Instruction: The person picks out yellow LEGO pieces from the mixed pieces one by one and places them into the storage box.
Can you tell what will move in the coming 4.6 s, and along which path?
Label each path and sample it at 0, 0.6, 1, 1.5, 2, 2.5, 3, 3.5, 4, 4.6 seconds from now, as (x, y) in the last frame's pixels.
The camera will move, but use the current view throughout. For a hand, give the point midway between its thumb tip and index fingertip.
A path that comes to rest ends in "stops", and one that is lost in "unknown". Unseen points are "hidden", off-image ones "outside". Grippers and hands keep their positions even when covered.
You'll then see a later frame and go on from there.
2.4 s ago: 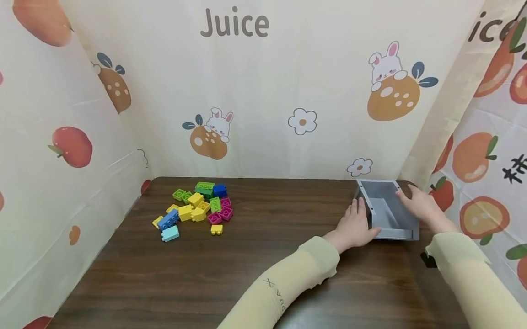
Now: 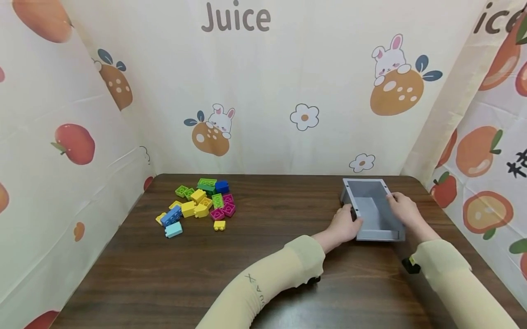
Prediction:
gray plastic storage box: (372, 210) (364, 211) (356, 212) (346, 212) (336, 213) (327, 213) (315, 214) (303, 215) (293, 214) (285, 215)
left hand: (359, 213) (350, 214) (340, 215) (330, 216) (320, 217) (309, 218) (298, 219) (286, 220) (275, 218) (265, 219)
right hand: (393, 195) (384, 197) (376, 197) (365, 198) (355, 199) (344, 200) (332, 201) (321, 202) (310, 203) (303, 204)

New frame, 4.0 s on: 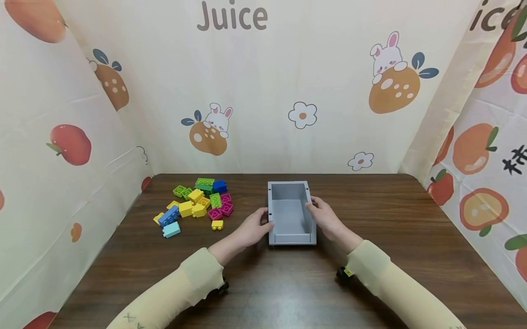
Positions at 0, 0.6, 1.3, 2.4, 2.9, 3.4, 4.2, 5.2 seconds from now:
small yellow LEGO brick: (217, 224) (217, 224) (217, 224) (217, 224) (217, 224) (217, 224) (219, 223) (225, 207)
left hand: (272, 217) (263, 218) (263, 219) (248, 214) (222, 227) (217, 227) (219, 227) (226, 210)
right hand: (308, 202) (301, 203) (296, 184) stops

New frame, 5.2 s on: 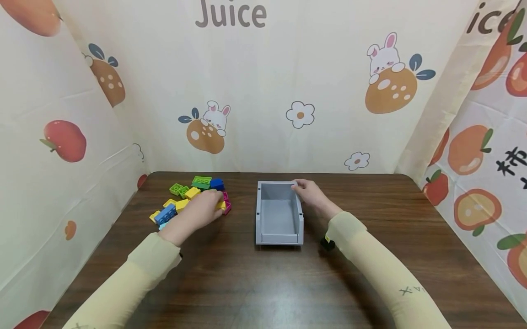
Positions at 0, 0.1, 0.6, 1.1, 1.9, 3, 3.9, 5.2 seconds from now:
small yellow LEGO brick: (221, 206) (224, 202) (237, 187) (254, 181) (280, 185) hidden hidden (285, 220)
left hand: (222, 209) (225, 205) (238, 190) (255, 184) (282, 188) (290, 215) (289, 217) (266, 195)

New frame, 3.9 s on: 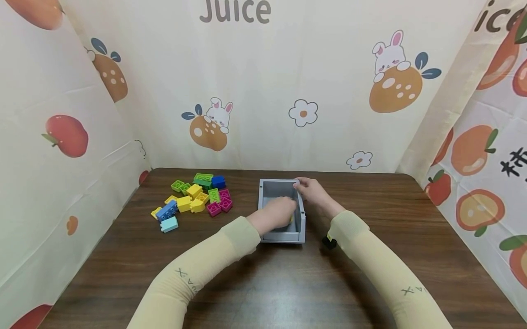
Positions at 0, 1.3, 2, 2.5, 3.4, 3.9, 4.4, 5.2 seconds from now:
left hand: (291, 215) (269, 193) (237, 189) (211, 193) (198, 203) stops

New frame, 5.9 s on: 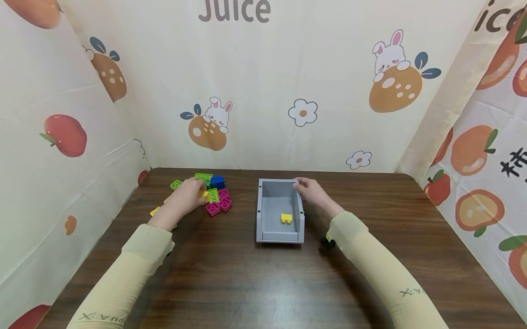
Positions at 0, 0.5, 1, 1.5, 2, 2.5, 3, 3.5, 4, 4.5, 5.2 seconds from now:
larger yellow LEGO brick: (204, 195) (211, 192) (222, 189) (237, 186) (253, 187) (265, 192) (273, 201) (277, 211) (281, 218) (282, 223) (282, 223)
left hand: (204, 196) (209, 192) (222, 189) (238, 185) (254, 187) (268, 194) (276, 205) (279, 213) (282, 220) stops

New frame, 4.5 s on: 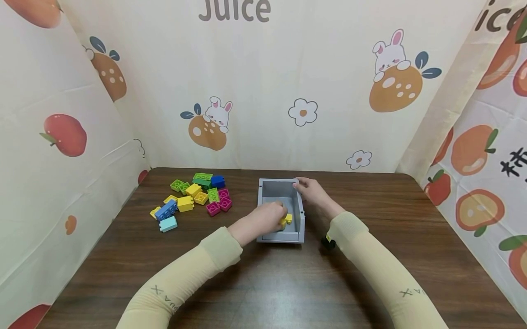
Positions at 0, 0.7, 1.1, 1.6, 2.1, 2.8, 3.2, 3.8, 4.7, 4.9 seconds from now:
left hand: (284, 224) (284, 223) (284, 216) (278, 209) (264, 203) (234, 191) (219, 188) (201, 185) (191, 197) (191, 200)

